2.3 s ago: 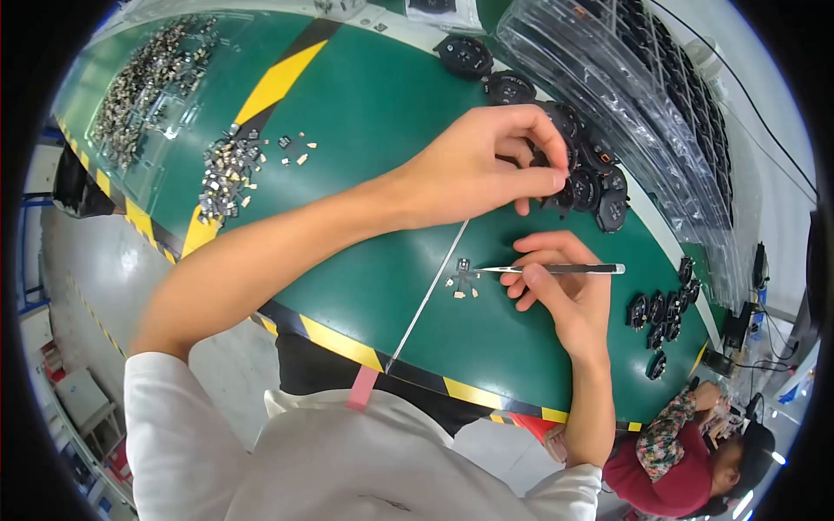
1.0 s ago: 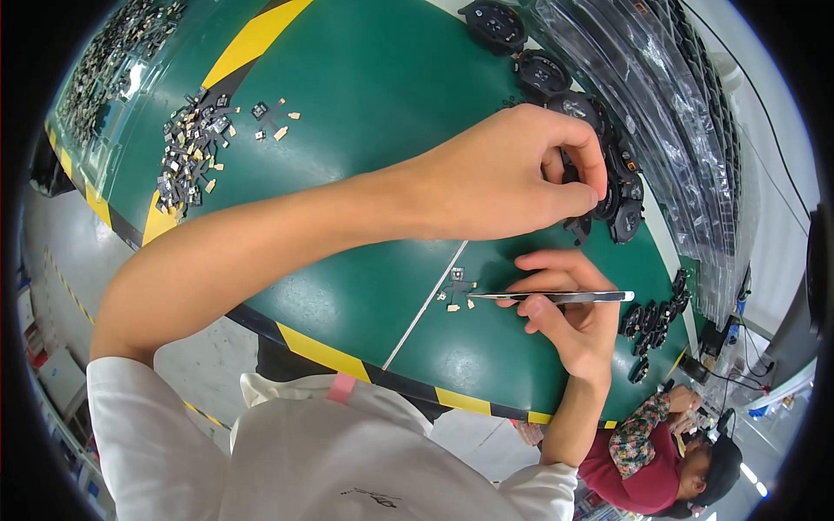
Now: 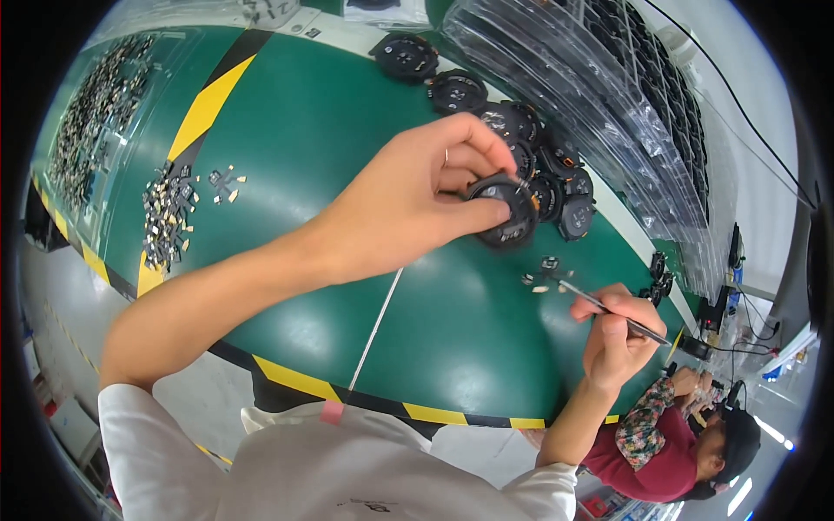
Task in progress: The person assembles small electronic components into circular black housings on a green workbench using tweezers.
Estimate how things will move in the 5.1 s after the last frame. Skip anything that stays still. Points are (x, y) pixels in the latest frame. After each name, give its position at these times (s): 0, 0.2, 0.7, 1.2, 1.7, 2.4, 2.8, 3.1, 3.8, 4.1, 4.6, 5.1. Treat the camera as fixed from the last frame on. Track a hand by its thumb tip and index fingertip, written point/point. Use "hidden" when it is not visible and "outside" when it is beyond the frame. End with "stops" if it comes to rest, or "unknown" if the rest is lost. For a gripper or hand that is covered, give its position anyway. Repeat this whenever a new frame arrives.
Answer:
metal tweezers: (612, 311) (624, 317) (562, 341) (528, 343) (522, 340) (580, 306) (589, 319) (592, 334) (595, 330) (598, 328) (596, 318) (593, 317)
round black housing: (502, 211) (503, 239) (487, 266) (479, 255) (475, 257) (489, 282) (498, 277) (499, 275) (509, 283) stops
small branched flex cable: (547, 275) (574, 253) (533, 262) (500, 260) (498, 259) (514, 281) (517, 281) (511, 290) (514, 295) (524, 298) stops
left hand: (498, 213)/(509, 170) (497, 243)/(513, 197) (488, 254)/(526, 235) (469, 241)/(516, 237) (469, 257)/(506, 241) (479, 288)/(516, 267) (479, 286)/(520, 256) (480, 284)/(526, 253) (486, 295)/(533, 265) (486, 303)/(535, 263) (482, 302)/(532, 263) (479, 303)/(531, 265)
right hand: (604, 322)/(599, 295) (615, 324)/(614, 292) (539, 336)/(552, 332) (521, 328)/(518, 321) (516, 329)/(515, 318) (499, 300)/(554, 269) (516, 292)/(552, 286) (510, 306)/(547, 305) (501, 306)/(546, 309) (502, 302)/(554, 305) (506, 305)/(564, 298) (503, 304)/(557, 294)

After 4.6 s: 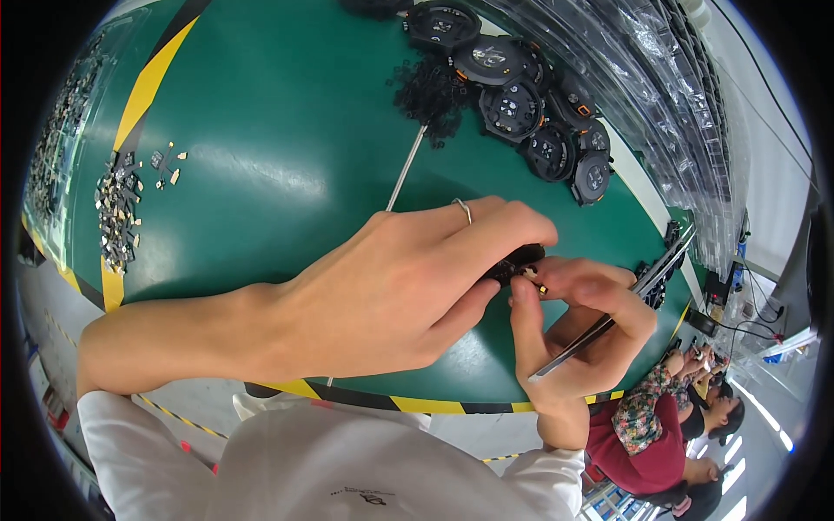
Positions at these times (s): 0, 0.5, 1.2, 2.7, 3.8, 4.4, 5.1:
metal tweezers: (618, 309) (614, 306) (608, 318) (607, 316) (602, 304) (600, 310) (601, 302)
round black housing: (513, 262) (513, 262) (515, 263) (521, 263) (507, 254) (498, 248) (490, 250)
small branched flex cable: (532, 279) (529, 280) (525, 281) (524, 280) (523, 273) (514, 270) (513, 258)
left hand: (478, 283)/(542, 237) (475, 284)/(540, 239) (478, 273)/(529, 244) (474, 270)/(529, 246) (475, 267)/(526, 242) (467, 252)/(516, 236) (460, 245)/(506, 233)
right hand: (508, 286)/(582, 283) (504, 284)/(573, 277) (498, 279)/(561, 277) (498, 278)/(550, 272) (503, 271)/(552, 257) (499, 271)/(549, 257) (515, 269)/(569, 251)

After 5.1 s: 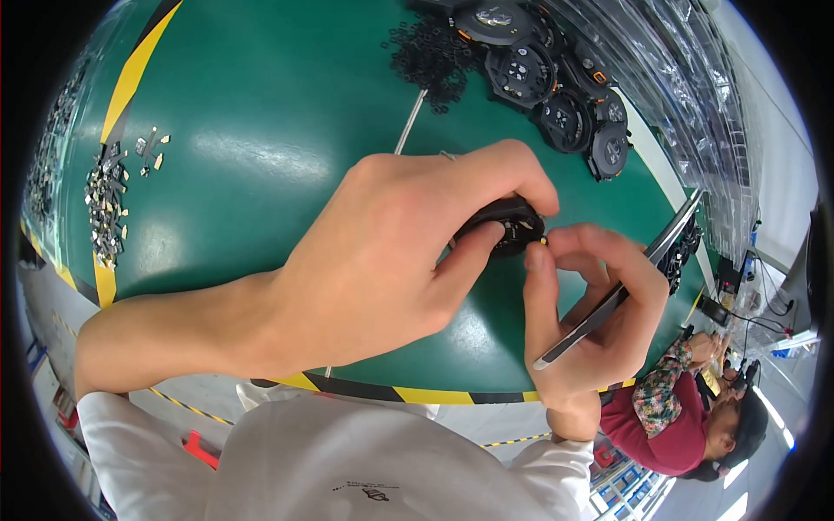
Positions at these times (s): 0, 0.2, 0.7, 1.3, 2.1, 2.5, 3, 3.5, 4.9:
metal tweezers: (625, 285) (622, 278) (617, 278) (606, 259) (585, 254) (580, 255) (605, 323) (652, 299) (561, 308)
round black housing: (503, 225) (500, 224) (495, 231) (495, 238) (505, 237) (513, 235) (593, 321) (632, 306) (660, 340)
small branched flex cable: (529, 234) (527, 232) (522, 237) (518, 249) (522, 235) (529, 242) hidden hidden hidden
small pile of flex cables: (107, 203) (107, 203) (107, 203) (107, 203) (107, 203) (107, 203) (107, 203) hidden (127, 179)
left hand: (469, 220)/(520, 206) (466, 222)/(521, 205) (473, 227)/(528, 210) (487, 233)/(518, 215) (481, 240)/(522, 201) (461, 250)/(508, 200) (444, 249)/(479, 194) (411, 214)/(435, 231) (221, 241)/(166, 153)
right hand: (530, 247)/(591, 226) (536, 246)/(591, 219) (540, 248)/(586, 209) (569, 232)/(568, 201) (502, 248)/(552, 207) (506, 238)/(554, 206) (597, 326)/(617, 308) (629, 309)/(642, 295) (543, 303)/(545, 296)

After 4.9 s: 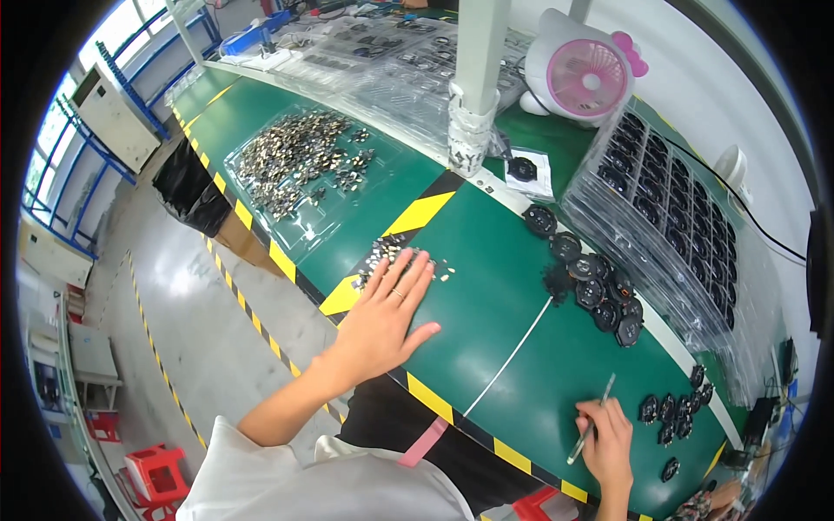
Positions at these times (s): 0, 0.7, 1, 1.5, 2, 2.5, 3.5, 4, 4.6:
metal tweezers: (593, 419) (542, 397) (533, 343) (566, 349) (596, 378) (563, 415) (606, 325) (600, 322) (599, 322)
small pile of flex cables: (388, 260) (480, 318) (468, 311) (425, 280) stops
left hand: (437, 325)/(433, 269) (447, 347)/(471, 305) (454, 362)/(481, 319) (493, 347)/(512, 330) (530, 384)/(558, 375) (484, 380)/(514, 361) (545, 261)/(558, 262) (547, 271)/(561, 275) (543, 275)/(559, 280)
right hand: (583, 418)/(584, 409) (526, 405)/(528, 382) (524, 351)/(524, 332) (555, 348)/(559, 339) (582, 374)/(588, 363) (557, 417)/(557, 403) (596, 314)/(585, 312) (590, 309)/(581, 309) (584, 311)/(580, 307)

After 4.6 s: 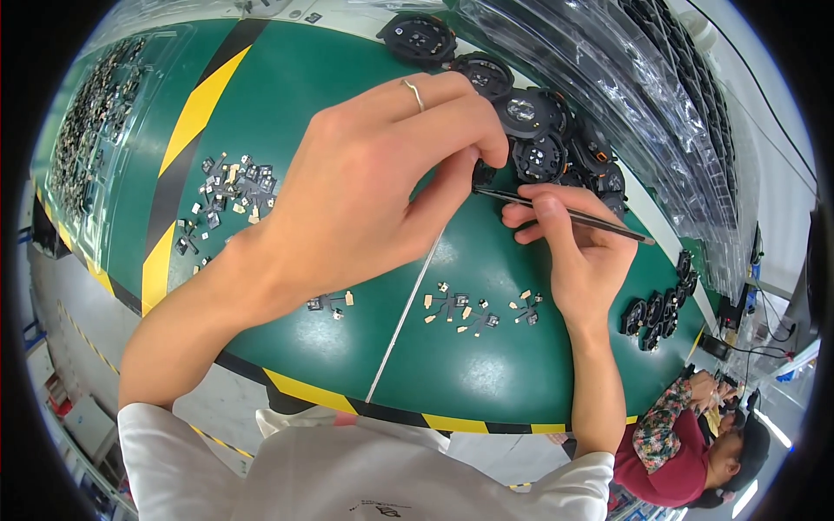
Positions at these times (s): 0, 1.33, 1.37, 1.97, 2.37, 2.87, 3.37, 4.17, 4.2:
metal tweezers: (566, 214) (616, 349) (614, 348) (598, 355) (598, 359) (595, 363) (613, 347) stops
tiny black square gasket: (477, 190) (541, 327) (538, 328) (527, 323) stops
left hand: (444, 143)/(481, 150) (480, 352)/(506, 332) (478, 353)/(505, 332) (477, 352)/(502, 324) (486, 354)/(503, 322) (494, 352)/(514, 320) (491, 351)/(513, 320) stops
right hand: (537, 196)/(526, 185) (609, 350)/(582, 331) (608, 349)/(581, 329) (579, 356)/(572, 334) (570, 361)/(569, 334) (565, 362)/(566, 332) (610, 348)/(588, 321) (591, 346)/(577, 320) (590, 353)/(575, 325)

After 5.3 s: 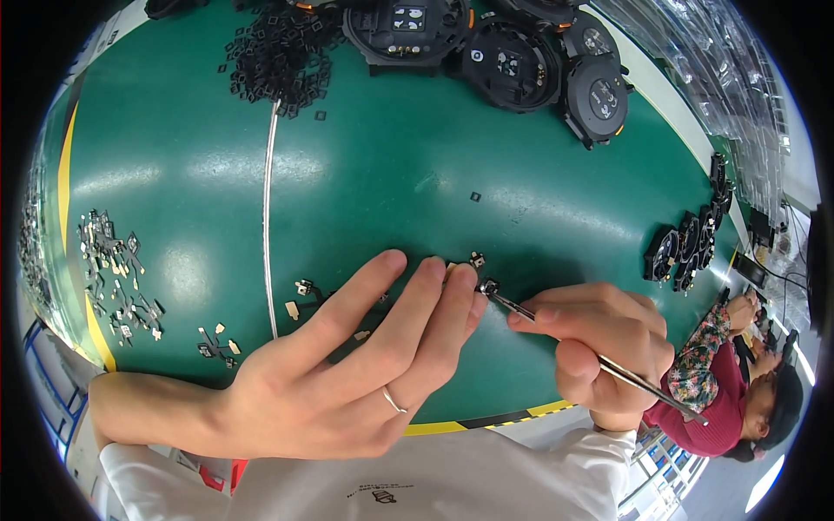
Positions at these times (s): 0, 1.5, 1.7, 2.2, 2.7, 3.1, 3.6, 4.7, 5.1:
metal tweezers: (598, 357) (614, 312) (605, 351) (588, 353) (645, 300) (647, 286) (643, 254) (671, 289) (600, 277)
tiny black square gasket: (489, 287) (488, 284) (488, 284) (492, 287) hidden hidden hidden (561, 271) hidden
left hand: (427, 347)/(458, 298) (429, 342)/(464, 293) (431, 343)/(463, 293) (428, 341)/(448, 302) (416, 346)/(440, 299) stops
right hand: (553, 376)/(554, 310) (573, 402)/(568, 327) (526, 330)/(544, 335) (521, 337)/(537, 310) (629, 269)/(580, 255) (618, 283)/(592, 248) (543, 284)/(598, 221) (649, 269)/(633, 229) (524, 279)/(564, 217)

